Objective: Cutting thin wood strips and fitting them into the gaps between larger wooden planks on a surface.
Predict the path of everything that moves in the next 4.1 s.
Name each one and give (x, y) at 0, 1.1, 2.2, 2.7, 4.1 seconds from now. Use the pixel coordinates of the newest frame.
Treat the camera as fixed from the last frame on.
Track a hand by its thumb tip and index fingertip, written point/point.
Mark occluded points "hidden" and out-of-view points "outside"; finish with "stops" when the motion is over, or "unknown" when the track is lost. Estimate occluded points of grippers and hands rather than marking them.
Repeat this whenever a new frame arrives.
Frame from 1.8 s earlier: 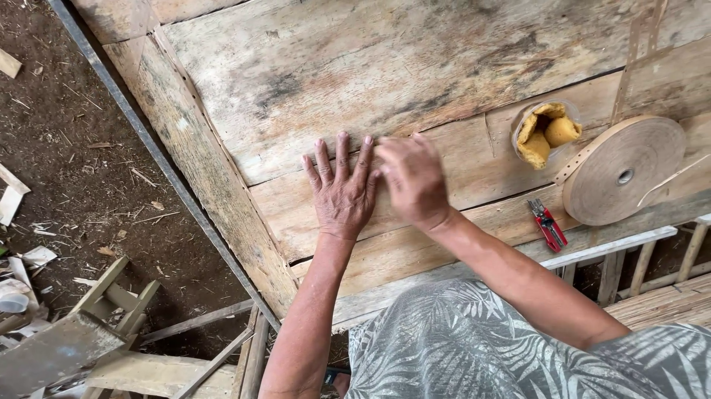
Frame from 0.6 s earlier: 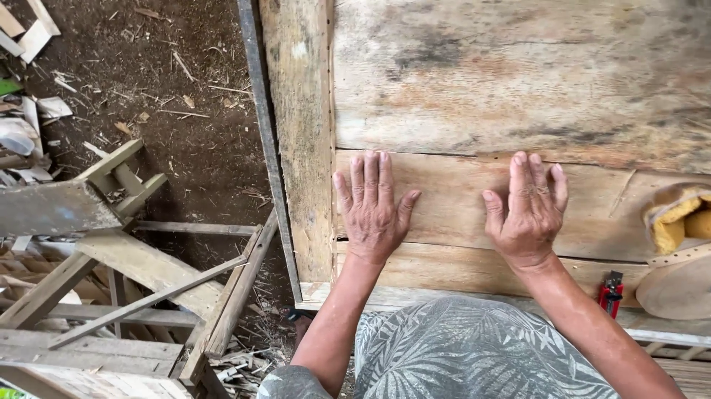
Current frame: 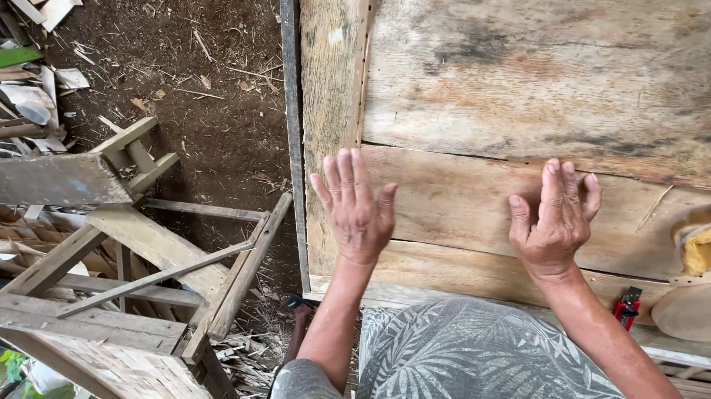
red utility knife: (627, 308) (627, 308) (627, 308) (627, 308) outside
left hand: (397, 189)/(357, 155) (381, 172)/(356, 141) (376, 170)/(366, 138) (381, 172)/(361, 138) (359, 196)/(368, 177)
right hand: (517, 199)/(553, 169) (352, 177)/(340, 144) (367, 164)/(390, 125) (536, 308)/(560, 298) outside

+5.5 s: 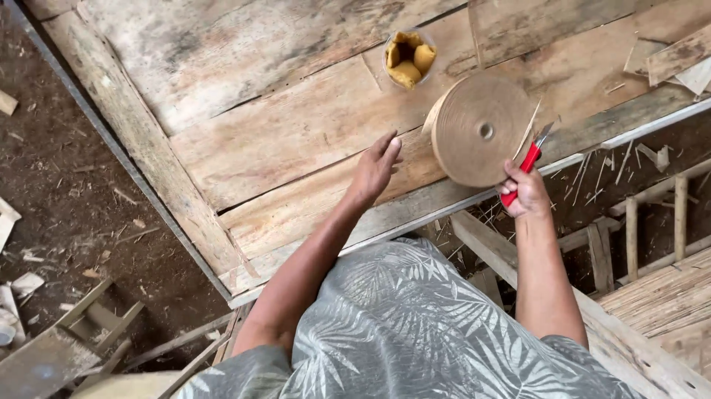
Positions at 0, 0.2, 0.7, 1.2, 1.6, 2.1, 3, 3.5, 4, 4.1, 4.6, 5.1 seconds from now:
red utility knife: (526, 166) (506, 163) (489, 142) (411, 151) (356, 137) (350, 135) (361, 146) (362, 194) (356, 202) stops
large roll of brown veneer tape: (484, 131) (449, 154) (428, 143) stops
short brown tape strip: hidden hidden hidden hidden hidden hidden (334, 116) (316, 121) (339, 138) (343, 136) (374, 111) (376, 98)
left hand: (396, 138)/(394, 132) (396, 147)/(398, 148) (348, 142)/(349, 138) (312, 119)/(317, 125) (310, 121)/(316, 126) (332, 117)/(322, 117) (327, 118)/(321, 118) (315, 122)/(315, 121) (341, 133)/(328, 113) (351, 132)/(337, 109) (364, 124)/(354, 116) (358, 110)/(368, 101)
right hand: (502, 156)/(509, 155) (479, 170)/(486, 161) (461, 152)/(475, 140) (399, 165)/(406, 150) (359, 157)/(357, 130) (357, 159)/(354, 126) (372, 172)/(364, 142) (363, 167)/(362, 150) (343, 127)/(333, 126) (345, 128)/(334, 117) (384, 117)/(378, 111) (392, 87)/(393, 87)

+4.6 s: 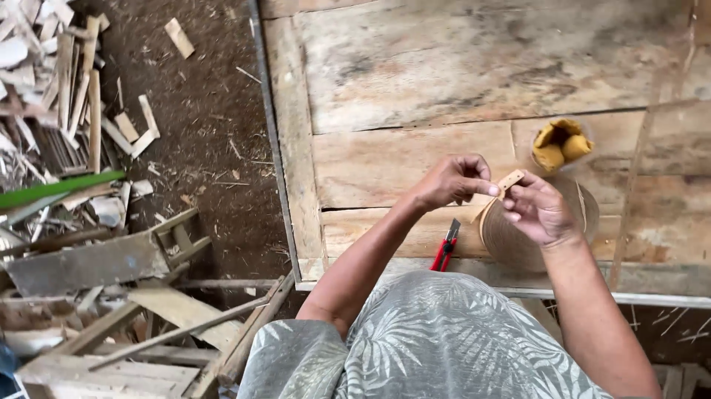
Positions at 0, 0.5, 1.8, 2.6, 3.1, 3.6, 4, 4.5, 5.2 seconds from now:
short brown tape strip: (508, 182) (522, 174) hidden hidden hidden (578, 98) (375, 111) (328, 114) (326, 108)
left hand: (496, 193)/(487, 180) (498, 180)/(510, 174) (580, 138)/(564, 110) (569, 143)/(562, 126) (566, 140)/(557, 104) (304, 120)/(303, 96) (305, 130)/(303, 104) (295, 133)/(296, 119) (311, 133)/(305, 118)
right hand: (513, 189)/(509, 181) (541, 172)/(542, 172) (587, 128)/(583, 122) (582, 130)/(573, 137) (601, 121)/(602, 129) (575, 106)/(590, 100) (370, 101)/(373, 94) (317, 100)/(319, 97) (304, 97)/(306, 93)

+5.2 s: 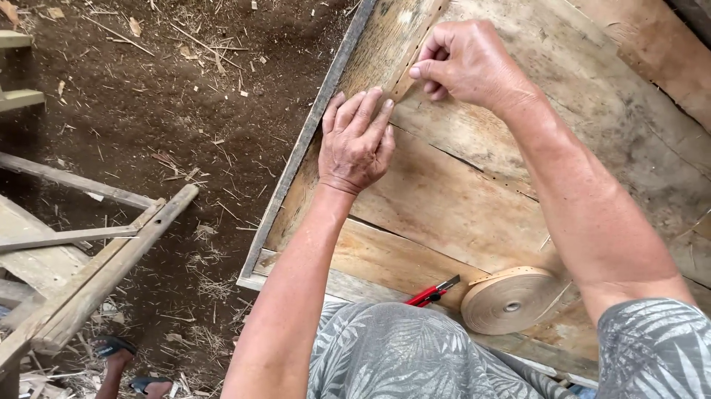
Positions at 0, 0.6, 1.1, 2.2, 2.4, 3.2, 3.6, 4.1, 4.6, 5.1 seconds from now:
short brown tape strip: (404, 89) (400, 86) (404, 74) (393, 91) stops
left hand: (388, 125)/(392, 100) (388, 123)/(391, 101) (388, 122)/(390, 103) (364, 121)/(374, 96) (363, 123)/(374, 94) (386, 114)/(394, 87) (395, 129)/(397, 87) (390, 127)/(398, 91) (425, 103)/(420, 55) (453, 47)/outside
right hand: (408, 71)/(421, 72) (402, 61)/(414, 70) (425, 44)/(430, 42) (414, 111)/(399, 74) (404, 134)/(386, 97) (397, 178)/(410, 142) (403, 318)/(415, 287) (432, 330)/(429, 307) stops

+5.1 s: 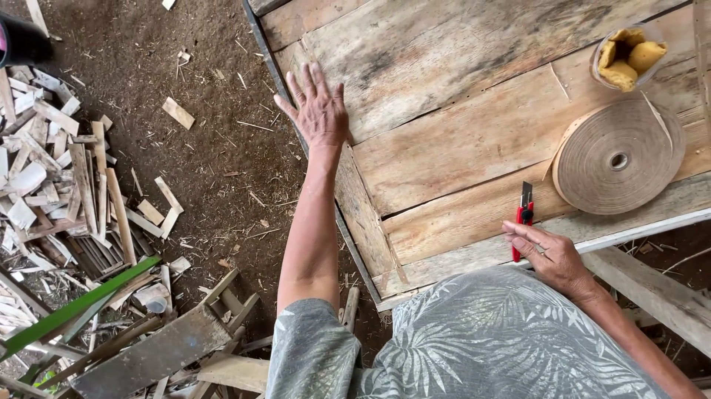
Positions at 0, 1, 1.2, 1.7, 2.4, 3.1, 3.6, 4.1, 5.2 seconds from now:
red utility knife: (523, 216) (523, 216) (523, 216) (523, 216) (526, 218) (619, 211) (614, 228) (639, 197) (610, 184)
large roll of brown veneer tape: (619, 158) (620, 153) (625, 154) (649, 147) (666, 120) stops
left hand: (341, 85)/(317, 63) (547, 169)/(544, 154) (544, 163)/(546, 156) (526, 151)/(536, 152) (513, 150)/(518, 148) (579, 140)/(550, 131) (599, 146)/(573, 139) (585, 158)/(577, 149) (588, 152)/(581, 145)
right hand: (515, 243)/(507, 224) (584, 209)/(620, 153) (597, 206)/(634, 155) (621, 206)/(666, 158) (517, 226)/(526, 197) (613, 219)/(624, 199) (608, 239)/(614, 216) (636, 206)/(644, 183) (596, 192)/(617, 185)

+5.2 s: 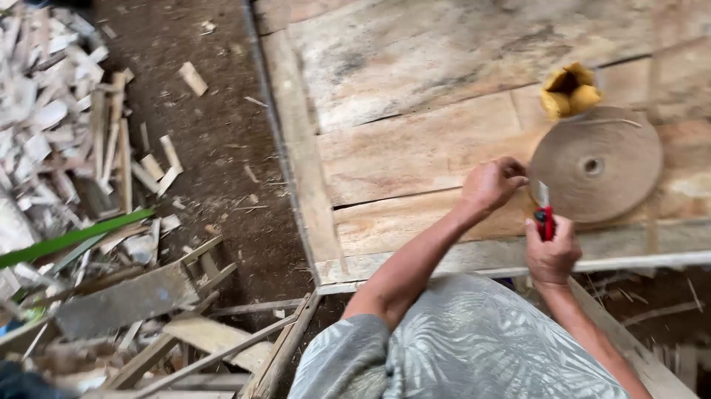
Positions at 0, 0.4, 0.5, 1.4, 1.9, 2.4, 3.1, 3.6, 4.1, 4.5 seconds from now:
red utility knife: (544, 217) (557, 220) (549, 218) (517, 188) (505, 181) (508, 187) (513, 223) stops
short brown tape strip: hidden hidden hidden hidden hidden (494, 152) (516, 181) (537, 147) hidden hidden
left hand: (526, 182)/(523, 175) (528, 188)/(518, 177) (529, 189)/(517, 178) (493, 159)/(490, 151) (491, 157)/(488, 155) (485, 154)/(485, 152) (517, 184)/(511, 170) (535, 101)/(520, 90) (560, 94)/(550, 50) (562, 92)/(556, 62)
right hand: (531, 222)/(550, 219) (539, 223)/(557, 224) (529, 222)/(552, 222) (515, 197)/(527, 179) (510, 196)/(515, 175) (513, 207)/(518, 185) (531, 183)/(528, 182) (585, 131)/(586, 128) (557, 96)/(569, 76) (560, 74)/(578, 76)

